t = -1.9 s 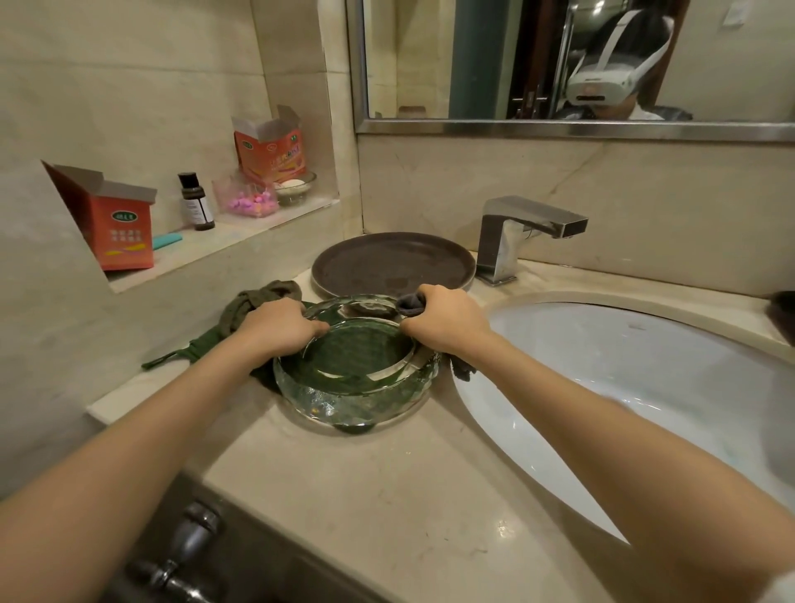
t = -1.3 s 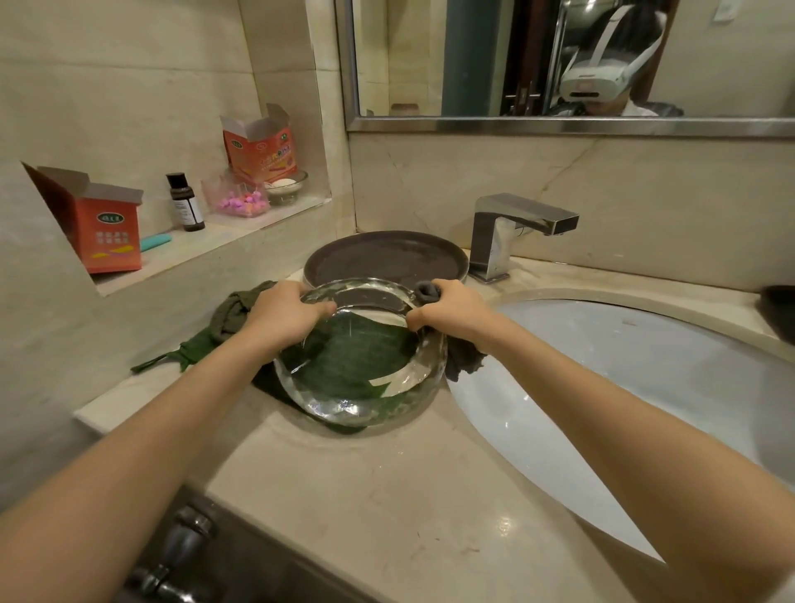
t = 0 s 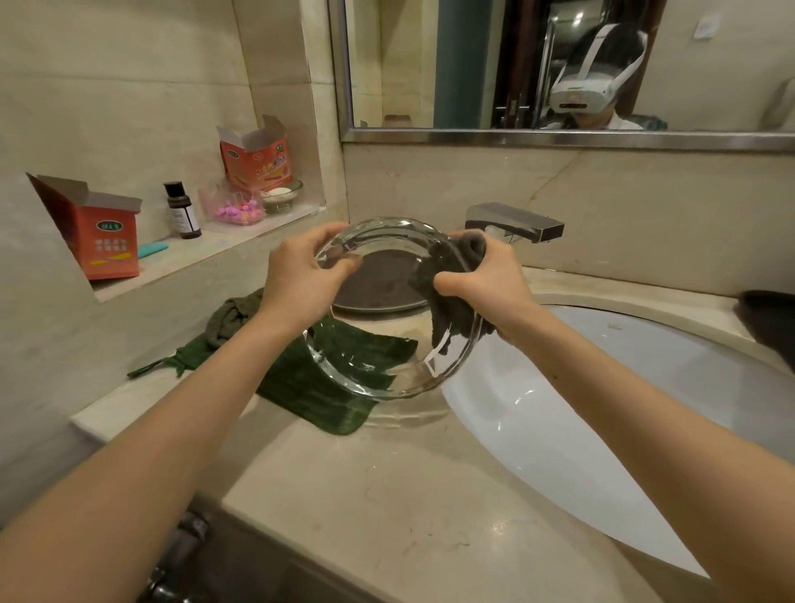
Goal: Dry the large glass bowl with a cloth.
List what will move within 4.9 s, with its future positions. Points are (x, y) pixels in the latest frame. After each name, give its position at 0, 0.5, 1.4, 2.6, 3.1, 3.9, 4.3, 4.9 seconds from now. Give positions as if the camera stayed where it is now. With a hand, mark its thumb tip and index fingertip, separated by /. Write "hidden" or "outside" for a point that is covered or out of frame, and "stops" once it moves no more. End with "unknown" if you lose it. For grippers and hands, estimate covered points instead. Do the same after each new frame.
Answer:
large round glass bowl: (391, 308) (381, 292) (379, 285) (377, 286) (377, 287) (382, 288) stops
dark grey cloth: (452, 288) (434, 255) (373, 282) (408, 269) (463, 252) (439, 308) (394, 340) (458, 229)
left hand: (360, 250)/(348, 212) (342, 257)/(338, 208) (354, 220)/(344, 200) (364, 223)/(357, 200) (373, 244)/(363, 198) (371, 239)/(360, 197) (368, 223)/(364, 194) (381, 249)/(369, 198)
right hand: (425, 279)/(437, 244) (411, 283)/(421, 218) (358, 315)/(339, 250) (376, 299)/(375, 243) (428, 289)/(429, 284) (413, 355)/(403, 341) (385, 355)/(358, 324) (465, 242)/(450, 220)

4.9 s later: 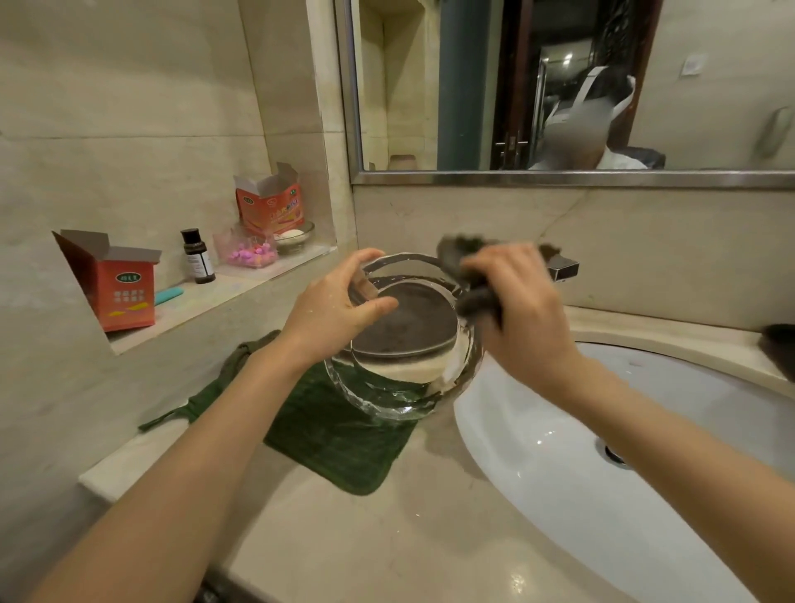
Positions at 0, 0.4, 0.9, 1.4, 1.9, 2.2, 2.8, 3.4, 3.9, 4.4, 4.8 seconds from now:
large round glass bowl: (404, 336) (404, 339) (408, 342) (404, 341) (401, 340) (386, 341) (354, 343) (387, 347) (343, 349) (363, 336) (404, 327)
dark grey cloth: (477, 276) (417, 272) (363, 274) (455, 304) (465, 373) (442, 311) (424, 343) (429, 315) (343, 283) (373, 284) (409, 300)
left hand: (399, 296)/(384, 244) (389, 303)/(383, 253) (393, 297)/(379, 270) (380, 302)/(369, 254) (372, 295)/(363, 255) (348, 306)/(333, 287) (333, 289)/(308, 257) (446, 365)/(405, 345) (375, 342)/(350, 318) (346, 331)/(364, 298) (389, 303)/(398, 288)
right hand: (485, 289)/(468, 267) (413, 241)/(414, 252) (335, 249)/(374, 257) (427, 234)/(418, 274) (430, 368)/(461, 327) (419, 318)/(427, 264) (391, 352)/(410, 311) (390, 300)/(414, 272) (319, 271)/(328, 226) (354, 293)/(347, 239) (387, 330)/(378, 261)

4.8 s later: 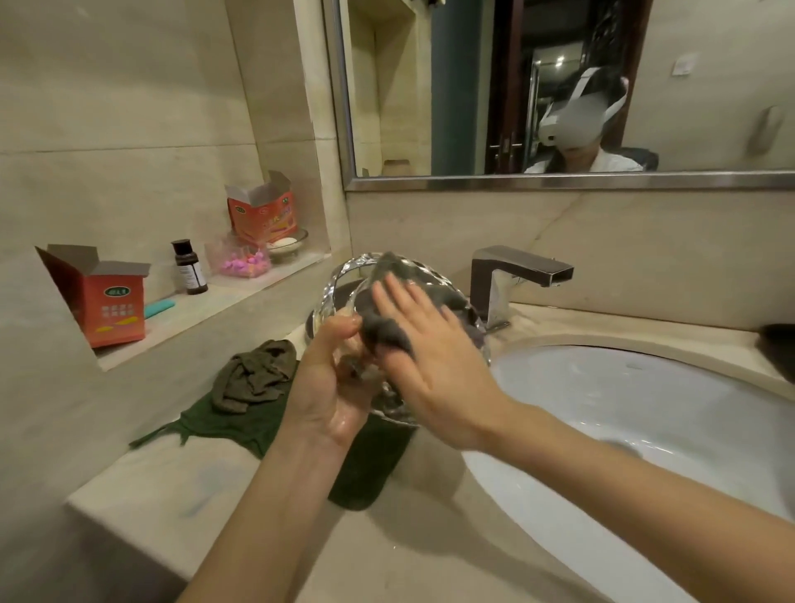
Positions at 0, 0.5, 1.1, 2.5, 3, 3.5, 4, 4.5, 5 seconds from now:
large round glass bowl: (395, 338) (432, 331) (465, 347) (500, 332) (491, 311) (478, 330) (449, 315) (428, 325) (399, 329)
dark grey cloth: (400, 311) (552, 369) (497, 347) (560, 379) (527, 404) (558, 364) (520, 325) (475, 281) (447, 285)
left hand: (379, 315)/(389, 298) (407, 309)/(411, 311) (446, 328)/(477, 330) (510, 361)/(507, 322) (456, 338)/(439, 327) (429, 341)/(411, 335) (443, 353)/(423, 347) (458, 350)/(415, 342) (414, 371)/(370, 361)
right hand: (377, 343)/(368, 271) (548, 369)/(522, 351) (509, 297)/(512, 284) (571, 308)/(538, 332) (566, 340)/(512, 344) (569, 292)/(531, 304) (491, 305)/(538, 264) (467, 257)/(477, 194) (442, 230)/(426, 264)

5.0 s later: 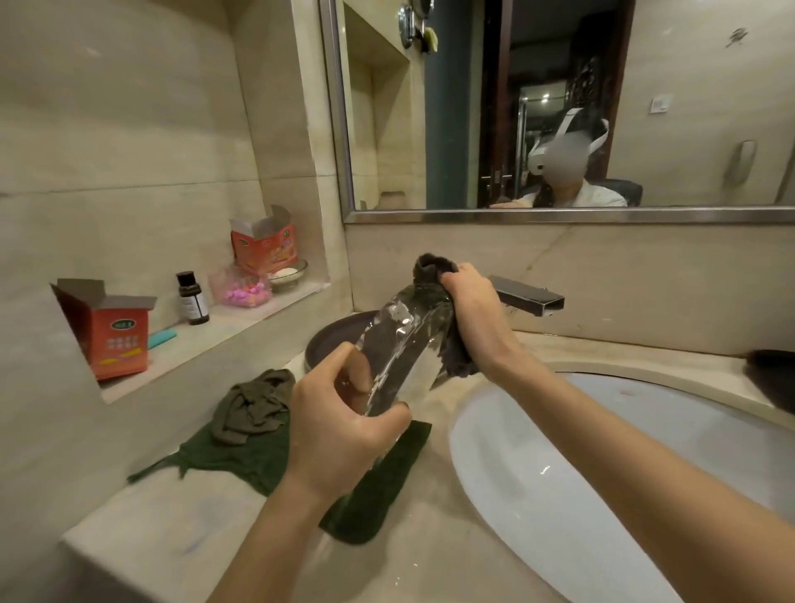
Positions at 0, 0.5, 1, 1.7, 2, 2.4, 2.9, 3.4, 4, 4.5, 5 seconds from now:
large round glass bowl: (400, 361) (388, 396) (376, 396) (387, 399) (401, 426) (414, 446) (391, 335) (383, 337) stops
dark grey cloth: (445, 317) (444, 345) (453, 415) (488, 426) (503, 451) (520, 450) (473, 337) (446, 335) (442, 334) (436, 310) (539, 391)
left hand: (415, 403)/(372, 393) (392, 422)/(361, 405) (349, 429)/(342, 392) (272, 347)/(311, 355) (329, 384)/(351, 404) (377, 416)/(381, 415) (356, 332)/(359, 316) (352, 332)/(355, 327) (345, 330)/(343, 337) (366, 298)/(362, 290) (517, 355)/(509, 352)
right hand: (439, 265)/(424, 297) (429, 289)/(413, 323) (439, 344)/(406, 365) (443, 353)/(439, 396) (457, 367)/(446, 411) (452, 400)/(449, 424) (419, 318)/(428, 317) (407, 319)/(419, 325) (402, 327)/(416, 325) (400, 290)/(413, 280) (517, 347)/(517, 334)

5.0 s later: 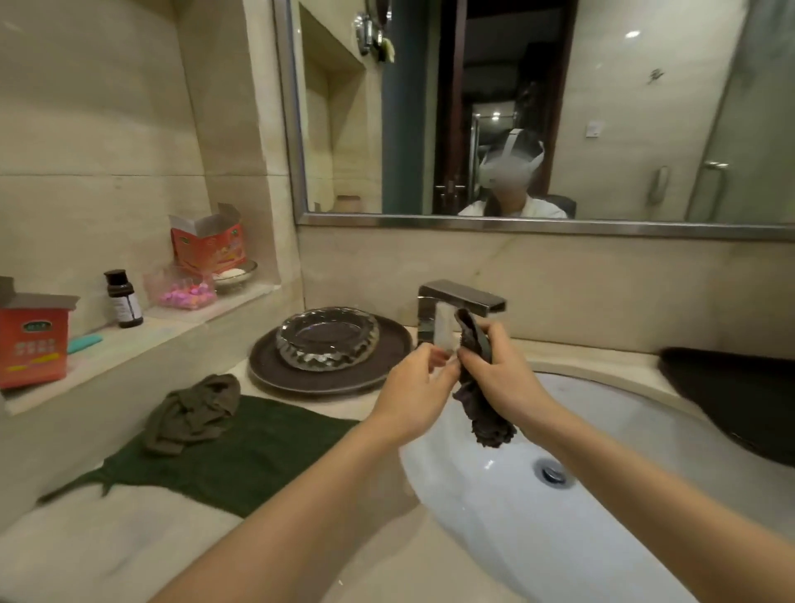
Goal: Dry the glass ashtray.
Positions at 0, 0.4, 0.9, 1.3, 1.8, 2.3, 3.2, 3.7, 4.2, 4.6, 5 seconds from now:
dark grey cloth: (479, 385) outside outside outside outside outside (692, 441) (660, 495) (677, 536) (741, 456) (746, 466)
small angular glass ashtray: hidden outside outside outside outside outside (698, 447) (702, 441) (677, 442) (707, 448) (762, 462)
left hand: (459, 353)/(453, 351) (727, 431)/(710, 417) outside outside outside (728, 416)/(741, 410) (629, 394)/(632, 398) (635, 402)/(642, 405) (606, 394)/(607, 398) (652, 417)/(641, 407) (687, 424)/(687, 421)
right hand: (460, 344)/(460, 332) (775, 449)/(753, 419) outside outside outside outside (687, 483)/(696, 467) (653, 462)/(644, 455) (659, 470)/(617, 448) (738, 411)/(727, 402) (773, 403)/(698, 414)

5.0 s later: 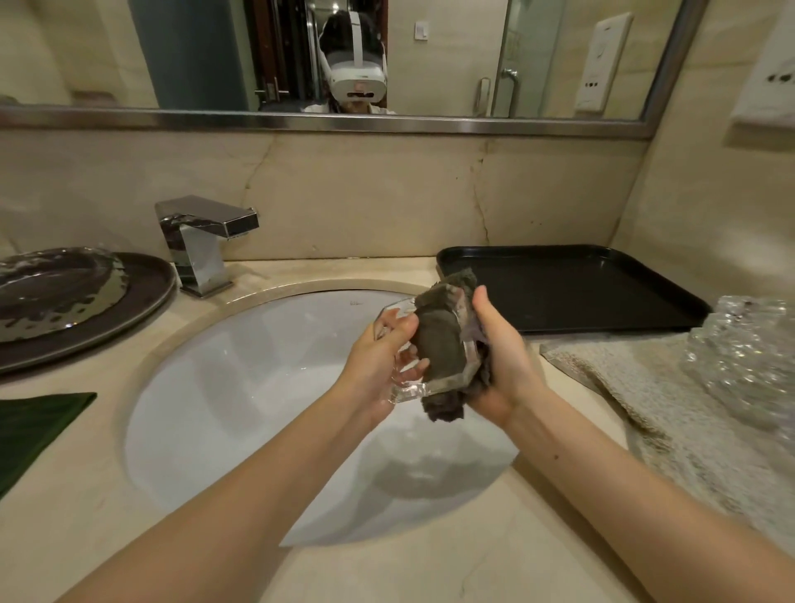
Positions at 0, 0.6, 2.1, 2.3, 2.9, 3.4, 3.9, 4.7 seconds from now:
dark grey cloth: (452, 346) (454, 337) (467, 331) (461, 361) (466, 376) (458, 348) (452, 368) (471, 338)
small angular glass ashtray: (429, 344) (393, 330) (421, 330) (417, 346) (429, 393) (430, 372) (415, 335) (436, 363)
left hand: (420, 317)/(419, 315) (379, 312)/(374, 309) (393, 302)/(402, 323) (390, 308)/(394, 333) (429, 338)/(421, 356) (416, 322)/(407, 346) (378, 300)/(381, 331) (421, 329)/(417, 349)
right hand: (475, 285)/(417, 307) (452, 290)/(421, 291) (466, 283)/(455, 265) (454, 303)/(441, 312) (432, 335)/(430, 346) (449, 294)/(437, 320) (458, 290)/(417, 332) (445, 319)/(443, 312)

